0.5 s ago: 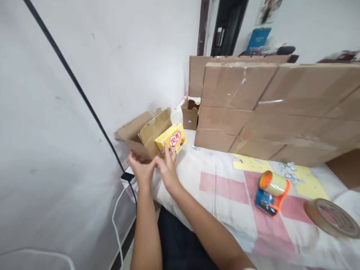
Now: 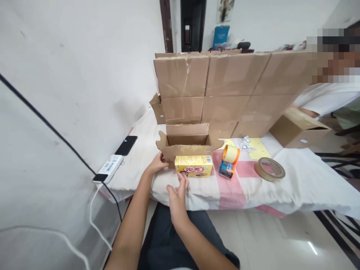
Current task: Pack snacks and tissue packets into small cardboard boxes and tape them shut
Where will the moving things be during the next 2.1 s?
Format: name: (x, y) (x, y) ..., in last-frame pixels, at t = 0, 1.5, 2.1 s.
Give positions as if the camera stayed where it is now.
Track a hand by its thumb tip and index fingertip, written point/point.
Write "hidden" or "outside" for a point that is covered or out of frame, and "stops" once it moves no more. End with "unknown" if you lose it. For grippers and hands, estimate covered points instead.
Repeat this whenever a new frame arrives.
small brown cardboard box: (188, 146) (200, 157) (199, 155)
yellow snack box: (194, 166) (190, 155) (193, 153)
left hand: (172, 165)/(169, 152) (175, 170)/(176, 159) (176, 167)/(177, 158)
right hand: (171, 187)/(175, 175) (200, 156)/(192, 151) (198, 157)/(194, 154)

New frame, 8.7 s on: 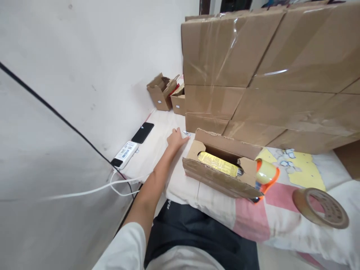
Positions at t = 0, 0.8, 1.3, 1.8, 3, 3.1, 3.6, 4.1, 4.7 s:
small brown cardboard box: (220, 167) (220, 167) (216, 167) (217, 169) (218, 170) (217, 174) (219, 179) stops
orange and blue tape dispenser: (265, 177) (265, 177) (265, 177) (265, 177) (271, 201) (285, 211) (289, 217) (288, 218) (286, 218)
left hand: (188, 137)/(181, 132) (187, 119)/(185, 119) (176, 160)/(197, 157) (193, 161)/(197, 145) (231, 183)/(228, 164) (239, 192)/(236, 176) (272, 230)/(274, 222) (271, 231)/(277, 212) (263, 226)/(257, 210)

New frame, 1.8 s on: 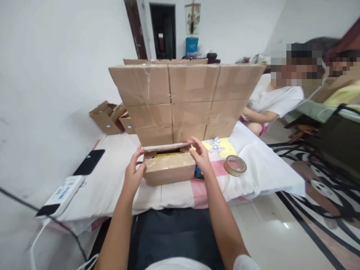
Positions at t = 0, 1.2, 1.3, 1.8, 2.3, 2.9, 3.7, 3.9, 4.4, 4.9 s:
orange and blue tape dispenser: (200, 173) (206, 171) (211, 172) (211, 173) (212, 175) (212, 175) (211, 175) (211, 175) (206, 178) (208, 178)
left hand: (144, 164)/(145, 149) (177, 168)/(172, 156) (182, 172)/(179, 162) (206, 186)/(207, 181) (206, 188)/(208, 174) (203, 188)/(198, 180) (202, 189)/(197, 181) (202, 189)/(197, 181) (199, 189)/(194, 182) (203, 196)/(197, 181)
right hand: (190, 149)/(189, 139) (204, 164)/(204, 157) (209, 163)/(209, 157) (225, 167)/(213, 166) (220, 167)/(212, 172) (222, 164)/(216, 168) (224, 164)/(216, 163) (225, 165)/(218, 163) (222, 164)/(217, 164) (226, 166)/(221, 168)

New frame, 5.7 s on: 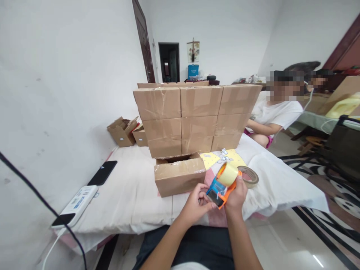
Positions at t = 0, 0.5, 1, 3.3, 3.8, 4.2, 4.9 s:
orange and blue tape dispenser: (223, 184) (224, 184) (221, 182) hidden (219, 179) stops
strip of clear tape: hidden hidden hidden hidden (200, 193) (202, 193) (196, 186)

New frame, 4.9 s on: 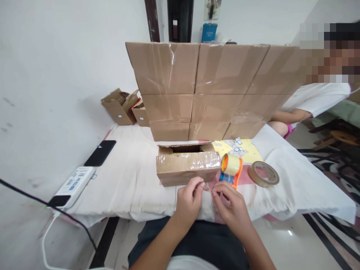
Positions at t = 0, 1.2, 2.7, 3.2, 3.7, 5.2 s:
small brown cardboard box: (187, 164) (189, 166) (194, 173) (317, 172) hidden hidden
red snack bag: (138, 103) (138, 103) hidden hidden hidden (127, 105)
strip of clear tape: (207, 187) (187, 158) hidden hidden hidden hidden
left hand: (201, 185)/(203, 182) (184, 171)/(182, 154) (176, 184)/(180, 178) (187, 177)/(189, 175) (167, 165)/(166, 158) (126, 119)/(110, 117)
right hand: (214, 193)/(212, 197) (195, 150)/(191, 153) (229, 229)/(250, 177) (328, 191)/outside unknown

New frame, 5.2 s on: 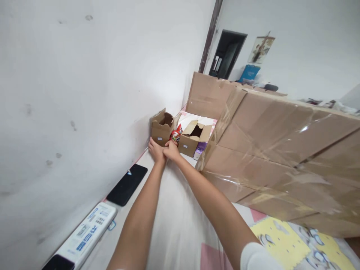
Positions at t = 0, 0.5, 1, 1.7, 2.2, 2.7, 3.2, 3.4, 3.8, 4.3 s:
small brown cardboard box: (162, 128) (140, 166) (266, 258) (259, 267) outside outside outside outside outside outside
red snack bag: (176, 135) (176, 202) outside outside hidden outside outside outside outside hidden
left hand: (165, 145)/(151, 138) (145, 215)/(122, 189) outside/(212, 239) outside/(217, 259) unknown
right hand: (166, 152)/(166, 146) outside/(116, 256) outside outside unknown

